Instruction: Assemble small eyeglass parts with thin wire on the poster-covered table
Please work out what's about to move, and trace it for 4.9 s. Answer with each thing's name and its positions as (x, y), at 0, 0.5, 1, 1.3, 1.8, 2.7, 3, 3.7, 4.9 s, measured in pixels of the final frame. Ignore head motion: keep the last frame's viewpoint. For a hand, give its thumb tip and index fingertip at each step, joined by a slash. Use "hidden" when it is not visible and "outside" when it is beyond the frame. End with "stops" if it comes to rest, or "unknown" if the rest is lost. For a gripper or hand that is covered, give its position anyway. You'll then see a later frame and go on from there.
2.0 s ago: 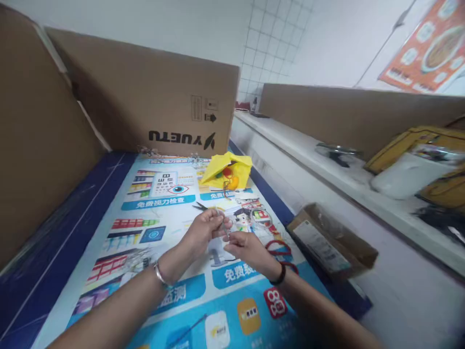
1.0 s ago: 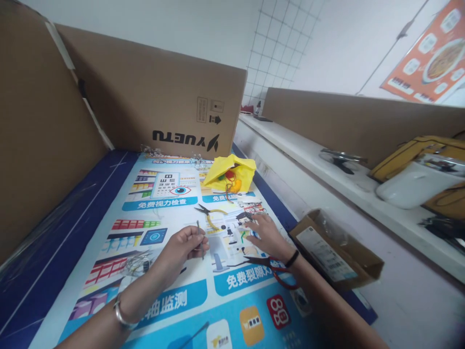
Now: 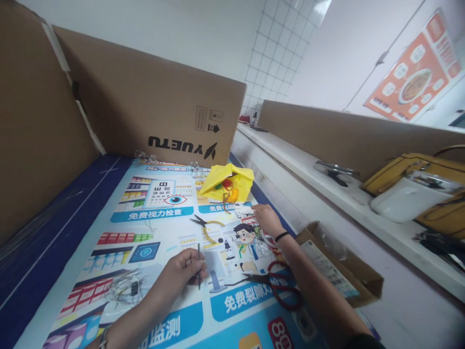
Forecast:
left hand: (207, 259)/(202, 262) (208, 259)/(203, 265) (206, 260)/(203, 265) (206, 260)/(203, 267) (206, 261)/(203, 268) (207, 266)/(200, 271) (207, 267)/(201, 271) (207, 270)/(202, 274) (210, 264)/(205, 273)
right hand: (254, 212)/(250, 211) (259, 200)/(254, 200) (260, 191)/(257, 189) (258, 198)/(256, 190) (252, 211)/(244, 209) (251, 220)/(252, 225) (241, 217)/(241, 214) (260, 225)/(260, 226) (267, 218)/(263, 220)

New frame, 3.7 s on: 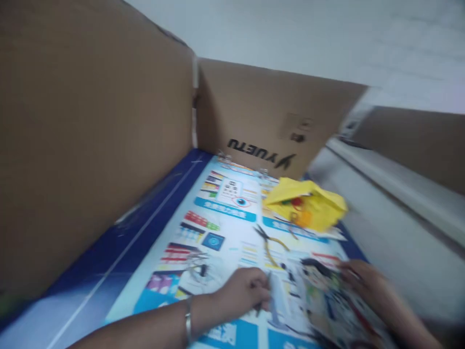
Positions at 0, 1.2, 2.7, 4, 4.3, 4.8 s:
right hand: (347, 275)/(343, 276) (362, 272)/(352, 271) (360, 283)/(349, 282) (319, 259)/(306, 245) (332, 278)/(316, 270) (357, 301)/(330, 278)

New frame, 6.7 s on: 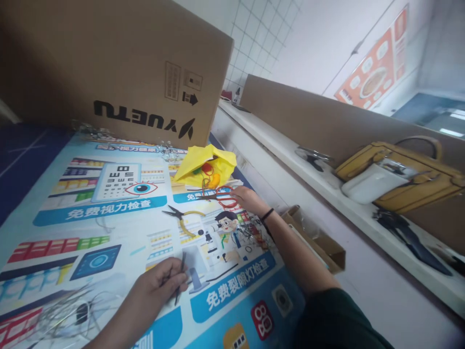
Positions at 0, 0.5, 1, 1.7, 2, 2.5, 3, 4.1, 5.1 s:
small open cardboard box: (316, 240) (316, 240) (316, 240) (307, 241) (306, 231) (300, 231) (266, 196) stops
right hand: (238, 198)/(228, 197) (269, 239)/(254, 233) (273, 255)/(261, 245) (307, 240)/(311, 245) (302, 232)/(307, 236) (296, 232)/(301, 237) (265, 200)/(267, 200) (284, 252)/(282, 234) (273, 234)/(278, 240)

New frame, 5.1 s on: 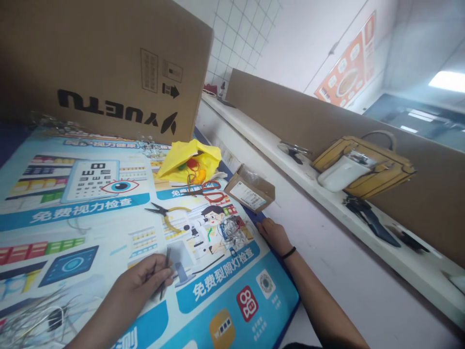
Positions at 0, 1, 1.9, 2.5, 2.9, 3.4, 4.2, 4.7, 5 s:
thin dark metal rod: (165, 274) (166, 274) (165, 274) (166, 273) (166, 272) (164, 273) (162, 275) (152, 264) (156, 273)
yellow-handled pliers: (166, 212) (166, 212) (166, 212) (166, 212) (166, 212) (166, 212) (166, 212) (184, 209) (193, 207)
right hand: (258, 224)/(262, 230) (272, 238)/(265, 224) (268, 238)/(265, 237) (253, 223)/(249, 224) (282, 255)/(279, 254) (264, 234)/(263, 238) (218, 237)/(211, 232) (171, 217)/(162, 207) (198, 211)/(191, 202)

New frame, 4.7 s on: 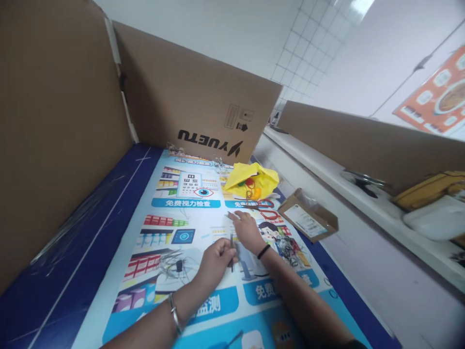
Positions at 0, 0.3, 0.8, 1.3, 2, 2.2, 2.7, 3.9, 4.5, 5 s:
thin dark metal rod: (232, 252) (237, 259) (246, 254) (243, 250) (172, 215) (177, 223) (192, 229) (200, 236) (199, 238) (197, 241)
yellow-handled pliers: (245, 219) (252, 219) (260, 226) stops
left hand: (235, 250)/(232, 253) (243, 258)/(240, 257) (253, 262)/(251, 259) (250, 256)/(245, 255) (175, 215)/(176, 215) (181, 225)/(180, 225) (186, 235)/(190, 238) (189, 270)/(195, 267) (179, 246)/(184, 245) (180, 243)/(185, 241)
right hand: (235, 223)/(229, 214) (256, 223)/(249, 214) (197, 207)/(192, 204) (184, 196)/(182, 198) (190, 242)/(179, 240) (185, 254)/(173, 254) (202, 238)/(194, 232) (209, 233)/(206, 238) stops

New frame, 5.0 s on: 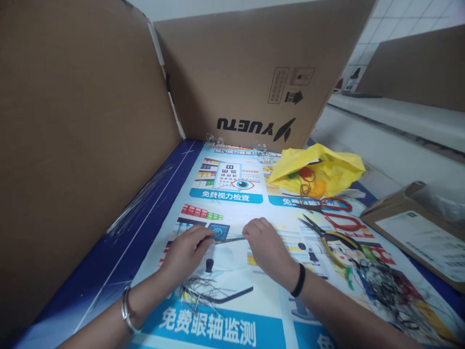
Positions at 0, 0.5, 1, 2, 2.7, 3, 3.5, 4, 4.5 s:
thin dark metal rod: (231, 239) (230, 240) (228, 240) (230, 240) (222, 229) (240, 233) (269, 245) (273, 249) (253, 251)
bunch of thin silver wire pieces: (201, 291) (201, 291) (201, 291) (201, 291) (201, 291) (201, 291) (190, 290) (200, 249) (197, 247)
left hand: (210, 239)/(216, 237) (213, 246)/(222, 244) (213, 250)/(220, 245) (208, 234)/(214, 232) (208, 234)/(214, 234) (212, 239)/(218, 239) (205, 326)/(231, 318) (206, 247)/(217, 238) (190, 257)/(193, 266)
right hand: (250, 235)/(244, 239) (244, 240)/(237, 244) (237, 248)/(232, 246) (241, 240)/(238, 235) (235, 232)/(231, 234) (253, 235)/(247, 234) (286, 251)/(277, 250) (288, 253)/(278, 251) (256, 252)/(257, 258)

